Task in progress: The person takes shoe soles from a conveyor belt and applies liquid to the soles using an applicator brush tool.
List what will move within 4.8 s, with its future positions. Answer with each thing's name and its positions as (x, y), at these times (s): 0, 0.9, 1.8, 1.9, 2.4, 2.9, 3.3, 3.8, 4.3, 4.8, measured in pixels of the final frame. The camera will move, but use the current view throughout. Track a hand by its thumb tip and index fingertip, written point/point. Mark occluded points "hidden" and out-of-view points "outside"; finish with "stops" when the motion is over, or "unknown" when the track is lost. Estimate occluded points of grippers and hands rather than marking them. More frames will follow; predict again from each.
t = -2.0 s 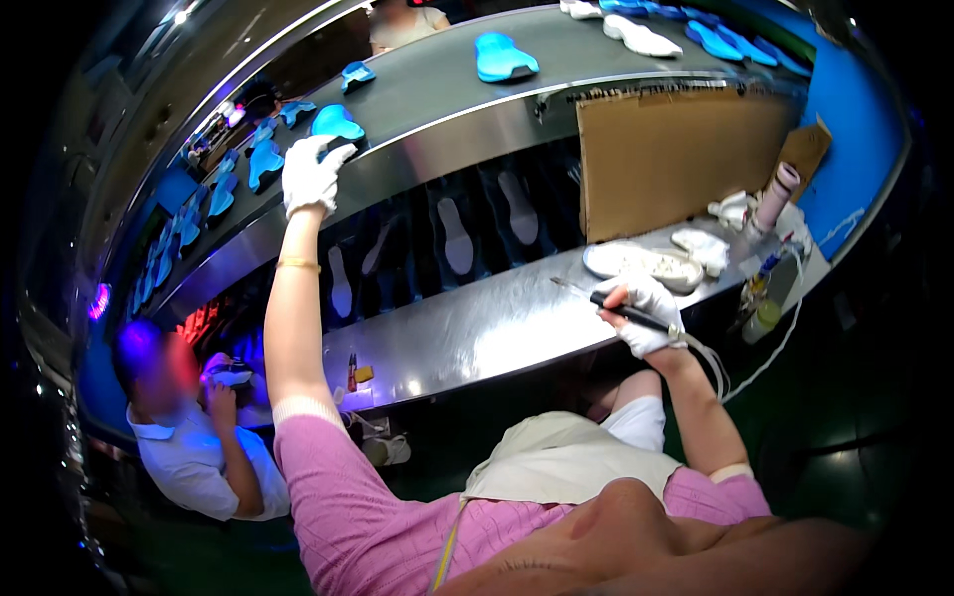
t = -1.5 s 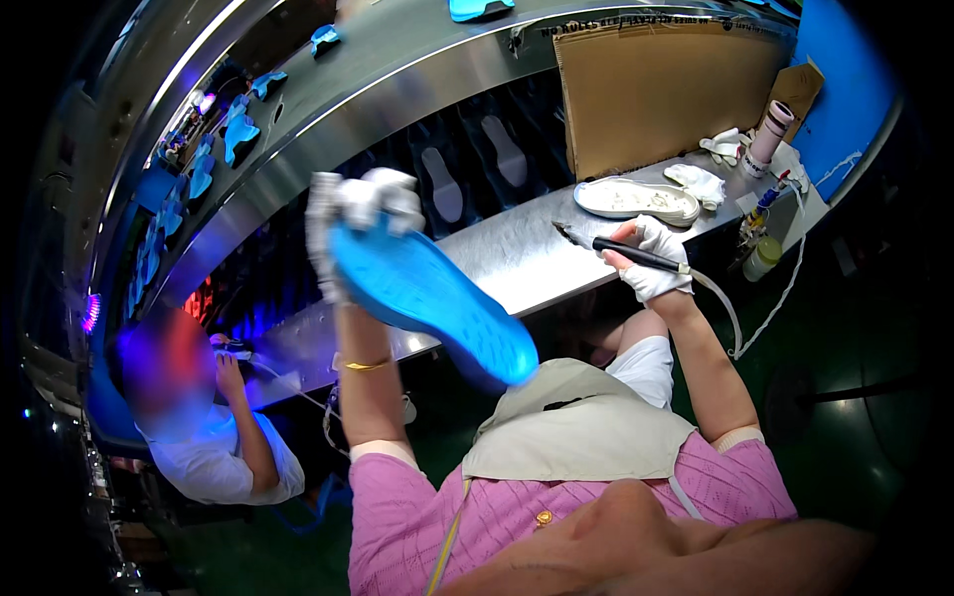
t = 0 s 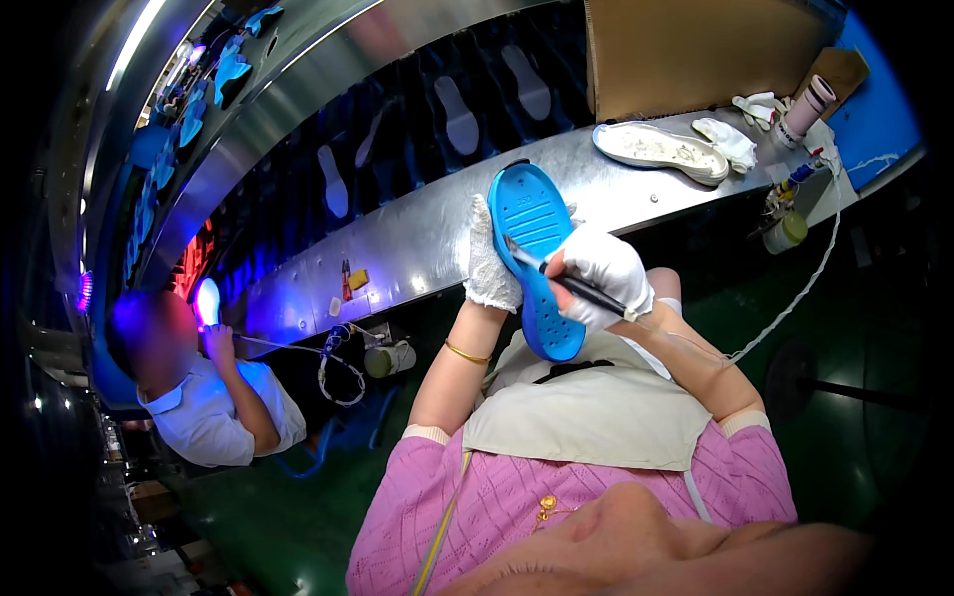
blue shoe sole: (537, 256) (485, 179) (601, 140) (620, 142) (624, 155) (565, 143) (512, 147) (533, 243) (572, 252) (539, 224)
black applicator brush with hose: (569, 282) (590, 253) (637, 234) (649, 223) (664, 200) (641, 202) (629, 230) (631, 223) (624, 231) (598, 288)
left hand: (467, 202)/(540, 194) (424, 202)/(508, 150) (551, 125)/(604, 134) (583, 117)/(621, 137) (627, 117)/(627, 142) (520, 111)/(583, 128) (445, 144)/(524, 128) (495, 215)/(541, 202) (519, 211)/(569, 201) (480, 193)/(541, 179)
right hand: (563, 278)/(564, 270) (572, 264)/(572, 254) (617, 256)/(617, 242) (627, 245)/(628, 232) (649, 218)/(649, 211) (614, 213)/(617, 210) (624, 236)/(617, 232) (605, 223)/(613, 213) (602, 238)/(608, 220) (577, 284)/(575, 267)

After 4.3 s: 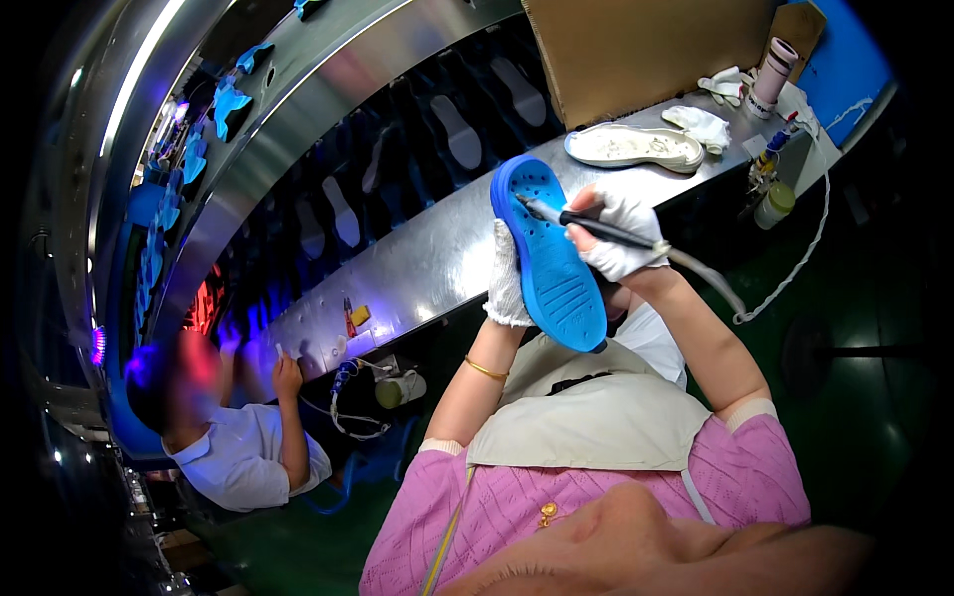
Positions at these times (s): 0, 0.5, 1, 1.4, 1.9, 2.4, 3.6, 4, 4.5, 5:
blue shoe sole: (547, 253) (514, 233) (509, 208) (500, 179) (486, 169) (488, 161) (516, 172) (519, 185) (533, 223) (451, 106)
black applicator brush with hose: (592, 225) (577, 285) (596, 222) (589, 249) (573, 275) (582, 271) (573, 258) (556, 257) (615, 132) (644, 194)
left hand: (492, 223)/(542, 207) (455, 212)/(512, 191) (439, 225)/(505, 187) (437, 224)/(499, 183) (428, 208)/(487, 172) (430, 180)/(494, 158) (459, 179)/(520, 167) (463, 203)/(510, 181) (479, 221)/(551, 210) (373, 101)/(474, 80)
right hand: (571, 235)/(574, 217) (556, 283)/(550, 268) (570, 229)/(571, 223) (561, 271)/(562, 260) (555, 288)/(552, 278) (564, 292)/(568, 280) (547, 270)/(545, 256) (542, 257)/(541, 247) (584, 145)/(588, 140) (616, 206)/(625, 188)

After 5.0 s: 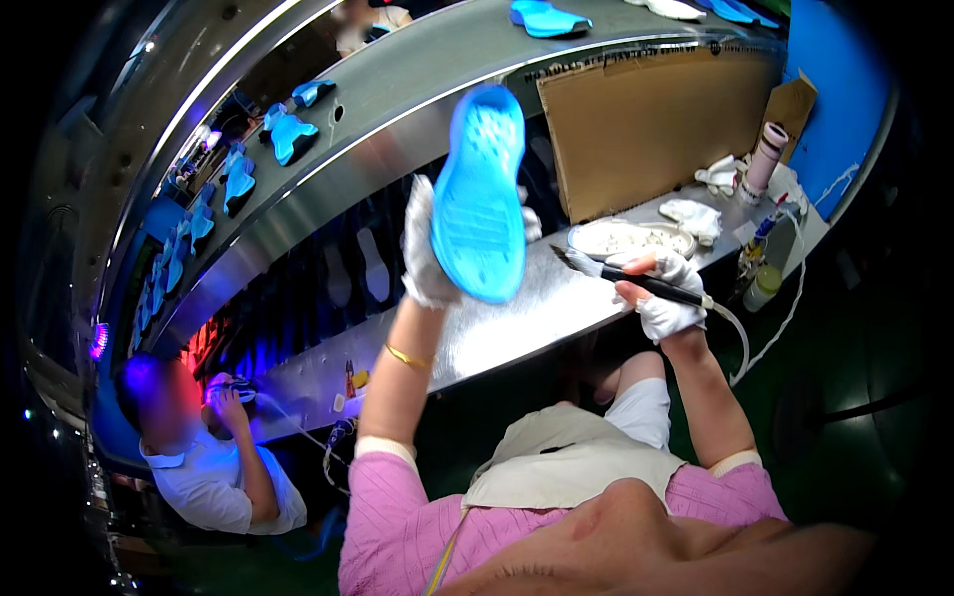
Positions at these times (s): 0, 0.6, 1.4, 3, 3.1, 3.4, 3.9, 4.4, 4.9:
blue shoe sole: (481, 194) (450, 50) (450, 50) hidden hidden hidden hidden hidden hidden
blue shoe sole: (288, 134) (287, 129) (410, 398) (532, 381) (538, 380) (531, 346) (474, 305) (467, 287) (536, 278)
black applicator brush with hose: (635, 280) (619, 283) (619, 315) (590, 380) (596, 376) (594, 373) (567, 370) (579, 350) (590, 342)
left hand: (419, 180)/(503, 174) (322, 133)/(304, 121) (341, 250)/(364, 302) (479, 344)/(549, 333) (485, 351)/(552, 341) (491, 339)/(553, 327) (431, 322)/(499, 271) (421, 322)/(506, 259) (509, 269)/(556, 265)
right hand: (611, 290)/(620, 275) (603, 296)/(612, 279) (603, 321)/(608, 310) (566, 392)/(574, 378) (571, 387)/(580, 376) (575, 381)/(578, 371) (554, 382)/(555, 370) (572, 354)/(572, 346) (574, 364)/(570, 353)

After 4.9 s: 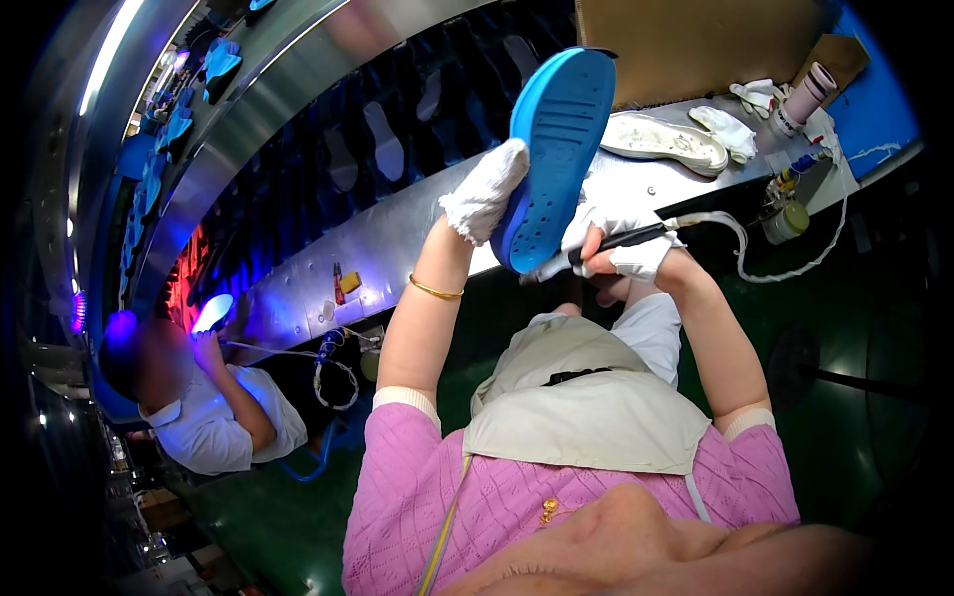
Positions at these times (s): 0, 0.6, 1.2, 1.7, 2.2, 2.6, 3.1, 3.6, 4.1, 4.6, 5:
blue shoe sole: (555, 158) (544, 180) (455, 179) (561, 246) (539, 223) (528, 207) (511, 160) (502, 147) (520, 140) (583, 174) (587, 195)
black applicator brush with hose: (605, 244) (611, 226) (633, 199) (602, 240) (596, 260) (615, 229) (598, 253) (594, 263) (604, 267) (598, 246) (605, 235)
left hand: (514, 145)/(567, 148) (551, 131)/(553, 148) (391, 136)/(470, 117) (512, 210)/(562, 200) (479, 194)/(534, 176) (451, 199)/(530, 170) (449, 200)/(512, 164) (446, 179)/(507, 146) (450, 155)/(521, 142) (535, 139)/(566, 156) (556, 155)/(578, 177)
right hand: (584, 268)/(581, 255) (590, 252)/(585, 244) (611, 212)/(619, 195) (581, 242)/(582, 220) (577, 267)/(578, 250) (591, 235)/(593, 226) (573, 258)/(575, 249) (570, 279)/(571, 267) (589, 284)/(591, 270) (581, 274)/(577, 263) (592, 263)/(591, 254)

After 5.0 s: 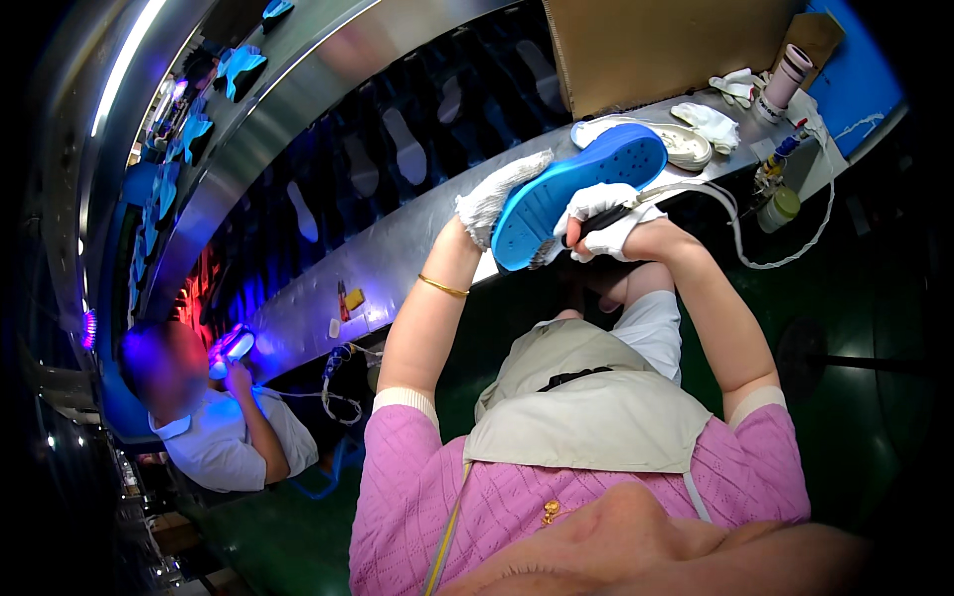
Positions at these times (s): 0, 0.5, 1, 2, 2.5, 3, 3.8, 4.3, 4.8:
blue shoe sole: (574, 194) (567, 194) (549, 200) outside outside outside hidden hidden hidden
blue shoe sole: (241, 67) (241, 67) (241, 67) (241, 67) (237, 46) (182, 111) (493, 298) (526, 286) (509, 293)
black applicator brush with hose: (590, 226) (622, 202) (630, 164) (681, 199) (672, 195) (633, 203) (569, 237) (569, 255) (553, 315)
left hand: (540, 157)/(564, 177) (531, 160)/(564, 176) (498, 177)/(564, 184) outside (251, 79)/(240, 77) (117, 168)/(142, 146) (426, 250)/(503, 223) (456, 249)/(515, 219) (441, 246)/(526, 227)
right hand: (581, 255)/(579, 245) (599, 231)/(601, 216) (605, 162)/(611, 160) (655, 202)/(664, 195) (651, 205)/(663, 195) (614, 213)/(623, 202) (546, 246)/(553, 228) (538, 261)/(540, 239) (540, 316)/(542, 304)

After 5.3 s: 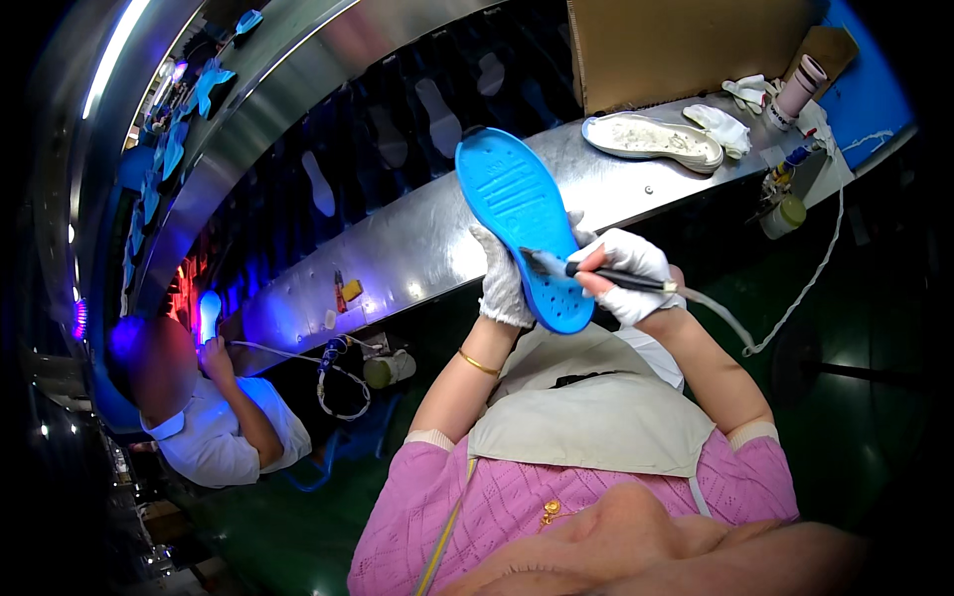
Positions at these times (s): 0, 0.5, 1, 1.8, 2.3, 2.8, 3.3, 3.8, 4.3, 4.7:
blue shoe sole: (523, 226) (451, 186) (518, 173) (532, 173) (500, 217) (561, 255) (533, 233) (522, 195) (500, 172) (504, 166)
black applicator brush with hose: (601, 273) (587, 260) (600, 249) (602, 212) (619, 212) (600, 252) (584, 265) (603, 243) (577, 286) (595, 257)
left hand: (463, 228)/(550, 205) (401, 218)/(493, 150) (472, 180)/(546, 156) (519, 127)/(538, 147) (449, 176)/(510, 173) (506, 220)/(556, 207) (473, 204)/(530, 183) (452, 220)/(522, 186) (441, 206)/(500, 169) (437, 186)/(502, 156)
right hand: (577, 285)/(581, 275) (575, 265)/(577, 256) (576, 273)/(579, 259) (589, 237)/(582, 226) (598, 223)/(605, 209) (578, 249)/(581, 237) (568, 277)/(572, 263) (573, 252)/(577, 245) (551, 291)/(554, 281) (568, 282)/(567, 271)

